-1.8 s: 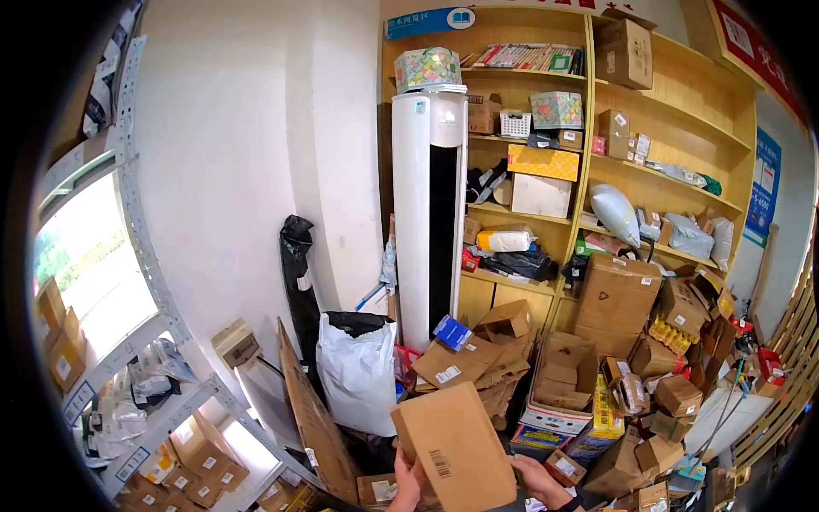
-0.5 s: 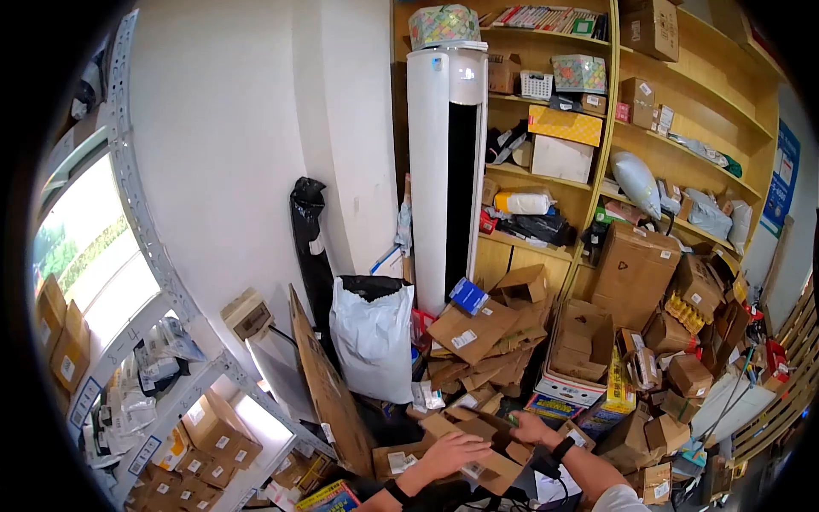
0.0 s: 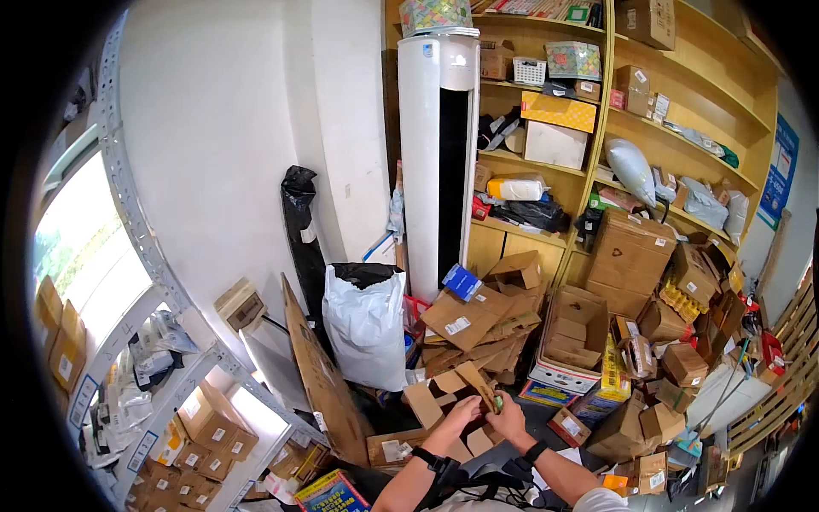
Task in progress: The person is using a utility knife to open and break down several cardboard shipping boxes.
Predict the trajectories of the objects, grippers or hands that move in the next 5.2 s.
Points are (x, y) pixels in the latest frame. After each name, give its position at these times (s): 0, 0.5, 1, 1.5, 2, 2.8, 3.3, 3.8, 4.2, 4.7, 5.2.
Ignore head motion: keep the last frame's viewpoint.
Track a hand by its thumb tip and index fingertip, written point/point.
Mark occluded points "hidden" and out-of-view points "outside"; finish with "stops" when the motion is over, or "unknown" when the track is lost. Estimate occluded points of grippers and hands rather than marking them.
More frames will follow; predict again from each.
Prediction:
brown cardboard box with barcode: (454, 410) (478, 405) (468, 397) (470, 388) (470, 393) (461, 392) (483, 407) (480, 411) (475, 411) (511, 384) (499, 397)
green utility knife: (498, 402) (505, 411) (525, 399) (539, 391) (531, 412) (534, 405) (518, 402) (530, 405) (532, 411) (593, 386) (550, 398)
left hand: (476, 394)/(482, 396) (478, 400)/(480, 400) (493, 408)/(484, 404) (488, 418)/(482, 411) (473, 427)/(471, 420) (459, 422)/(456, 415) (490, 436)/(492, 431) (470, 417)/(459, 418) (454, 416)/(429, 403) (436, 386)/(444, 385) (520, 444)/(519, 415)
right hand: (489, 410)/(499, 389) (493, 419)/(496, 403) (529, 404)/(530, 395) (541, 391)/(537, 379) (538, 413)/(527, 406) (532, 414)/(528, 406) (502, 415)/(526, 394) (519, 413)/(526, 409) (524, 417)/(534, 399) (583, 393)/(584, 379) (543, 402)/(546, 401)

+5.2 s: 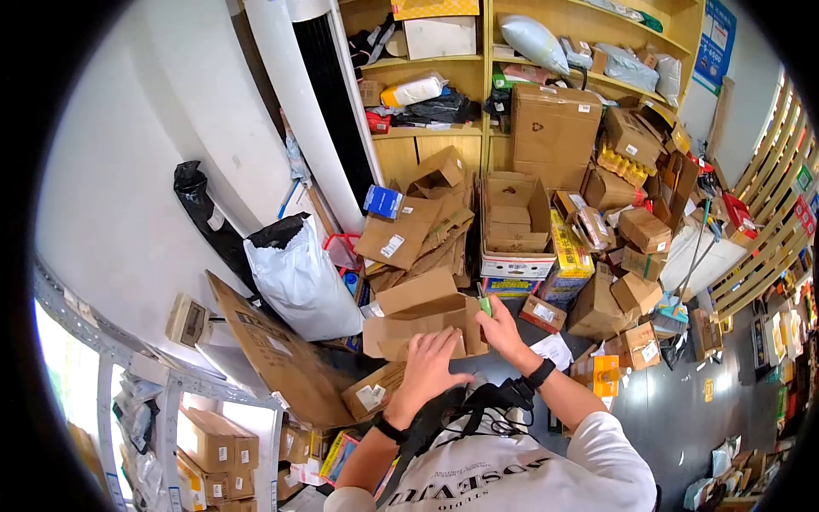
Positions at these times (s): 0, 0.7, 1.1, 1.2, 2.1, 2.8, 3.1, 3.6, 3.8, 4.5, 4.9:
brown cardboard box with barcode: (425, 320) (434, 340) (422, 340) (422, 336) (462, 313) (453, 358) (452, 333) (477, 370) (480, 372) (421, 355) (418, 359)
green utility knife: (485, 305) hidden hidden hidden hidden (522, 297) (539, 291) (537, 300) (532, 309) (512, 304) (429, 380)
left hand: (465, 366)/(453, 334) (382, 341)/(397, 313) (344, 334)/(369, 313) (342, 336)/(367, 315) (364, 337)/(386, 327) (371, 391)/(373, 347) (357, 360)/(358, 324) (408, 441)/(370, 341) (422, 447)/(388, 351) (401, 408)/(352, 341) (404, 416)/(360, 344)
right hand: (478, 311)/(482, 309) (489, 330)/(477, 331) (484, 359)/(470, 359) (487, 357)/(472, 358) (532, 292)/(523, 290) (509, 298)/(508, 293) (523, 285)/(521, 281) (520, 299)/(520, 298) (518, 307)/(519, 309) (524, 308)/(516, 299) (444, 381)/(435, 368)

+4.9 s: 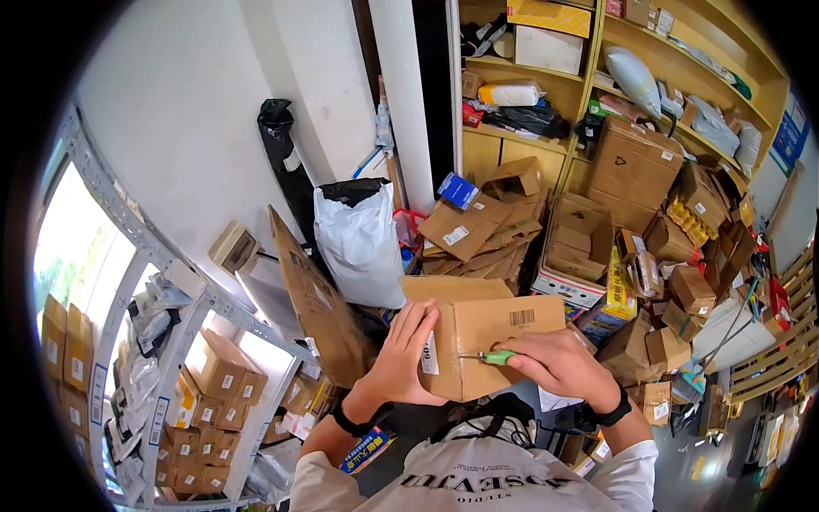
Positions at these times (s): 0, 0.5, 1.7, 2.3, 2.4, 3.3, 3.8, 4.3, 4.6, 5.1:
brown cardboard box with barcode: (484, 338) (477, 356) (424, 358) (426, 372) (427, 370) (435, 365) (422, 311) (435, 320) (439, 319) (429, 332)
green utility knife: (495, 357) (482, 373) (457, 372) (470, 376) (476, 374) (501, 368) (530, 323) (478, 337) (478, 338) (492, 331)
left hand: (448, 390)/(436, 308) (435, 409)/(424, 323) (411, 417)/(382, 348) (403, 431)/(396, 364) (403, 431)/(395, 362) (399, 420)/(405, 358) (389, 379)/(362, 291) (407, 390)/(395, 311) (408, 394)/(397, 315) (402, 393)/(399, 325)
right hand: (510, 362)/(504, 348) (497, 375)/(488, 359) (471, 372)/(458, 360) (481, 376)/(468, 366) (487, 374)/(476, 363) (512, 367)/(505, 361) (526, 328)/(521, 319) (477, 346)/(475, 324) (479, 349)/(477, 325) (490, 337)/(485, 328)

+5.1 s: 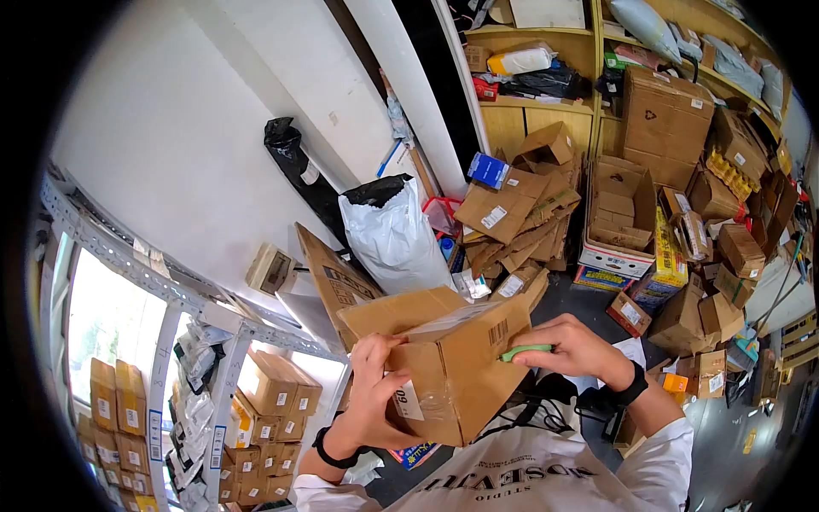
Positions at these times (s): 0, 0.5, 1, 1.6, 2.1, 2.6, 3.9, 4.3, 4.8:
brown cardboard box with barcode: (450, 364) (408, 367) (409, 347) (422, 372) (468, 343) (521, 309) (598, 241) (591, 246) (574, 218)
green utility knife: (522, 352) (603, 310) (532, 272) (508, 351) (539, 317) (577, 285) (707, 246) (698, 261) (689, 250)
left hand: (429, 424)/(414, 365) (377, 437)/(324, 374) (391, 418)/(309, 381) (397, 431)/(336, 371) (423, 394)/(389, 322) (471, 358)/(447, 279) (549, 259)/(491, 169) (536, 245)/(485, 168) (522, 236)/(479, 175)
right hand: (520, 360)/(515, 347) (592, 313)/(598, 309) (506, 320)/(510, 256) (510, 345)/(469, 289) (540, 318)/(505, 292) (573, 301)/(561, 273) (710, 248)/(696, 240) (700, 264)/(683, 258) (693, 258)/(679, 252)

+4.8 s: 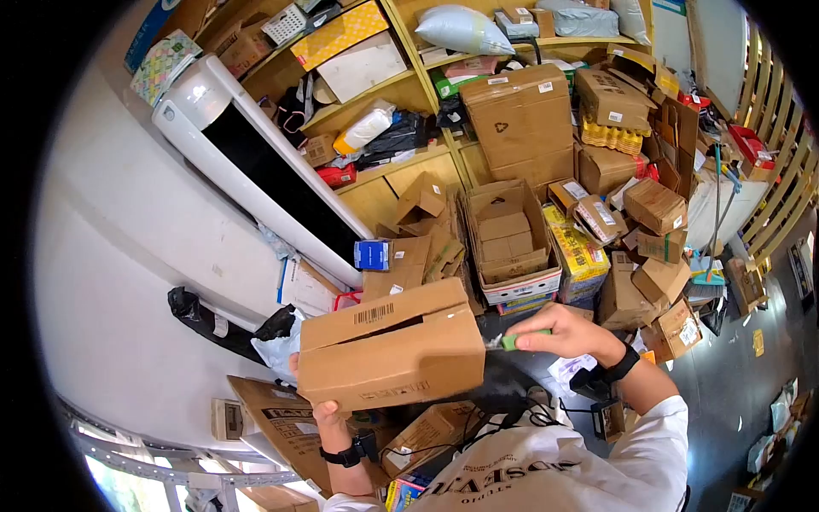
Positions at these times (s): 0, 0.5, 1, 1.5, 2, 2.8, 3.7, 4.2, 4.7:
brown cardboard box with barcode: (392, 347) (408, 356) (403, 359) (372, 309) (442, 281) (448, 348) (409, 364) (406, 374) (404, 373)
green utility knife: (520, 340) (529, 347) (557, 284) (494, 295) (510, 290) (494, 290) (459, 341) (451, 350) (454, 353)
left hand: (334, 401)/(293, 349) (342, 409)/(329, 363) (383, 416)/(335, 338) (405, 350)/(329, 338) (420, 375)/(362, 349) (439, 407)/(429, 382) (420, 403)/(398, 367) (420, 411)/(403, 374) (415, 410)/(399, 375)
right hand: (524, 352)/(510, 344) (526, 346)/(514, 341) (557, 282)/(559, 278) (480, 298)/(492, 300) (491, 292)/(477, 293) (480, 292)/(457, 305) (464, 349)/(453, 329) (457, 359)/(444, 335) (458, 362)/(445, 337)

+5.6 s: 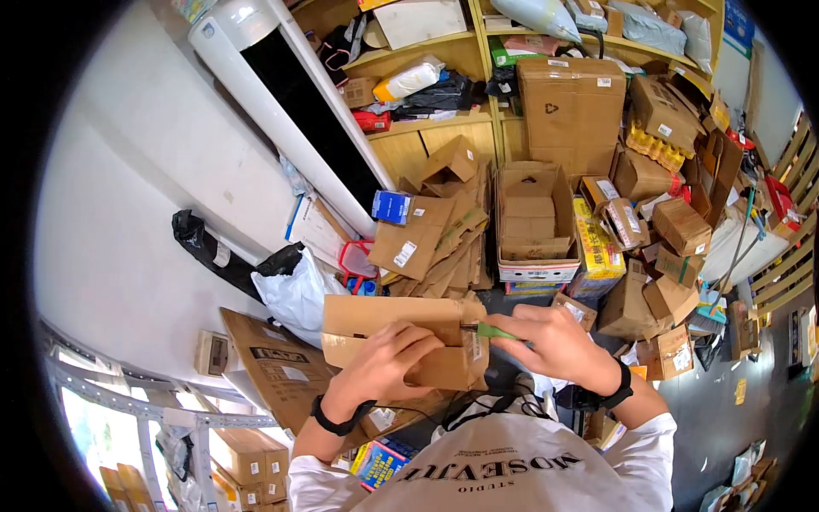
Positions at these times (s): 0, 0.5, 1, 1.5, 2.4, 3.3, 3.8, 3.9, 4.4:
brown cardboard box with barcode: (409, 340) (470, 330) (451, 317) (457, 348) (471, 324) (450, 288) (436, 276) (432, 281) (412, 311)
green utility knife: (494, 332) (503, 319) (526, 317) (489, 284) hidden (511, 340) (531, 287) (503, 267) (453, 294)
left hand: (430, 387)/(442, 347) (433, 363)/(433, 350) (429, 359)/(433, 349) (447, 379)/(465, 372) (416, 418)/(433, 404) (418, 293)/(425, 284) (409, 292)/(400, 263) (407, 295)/(397, 262) (388, 312)/(389, 281)
right hand: (504, 339)/(492, 321) (511, 327)/(501, 309) (523, 320)/(517, 305) (478, 305)/(487, 289) (503, 243)/(471, 248) (497, 350)/(496, 333) (506, 283)/(517, 277) (492, 277)/(499, 259) (471, 296)/(451, 275)

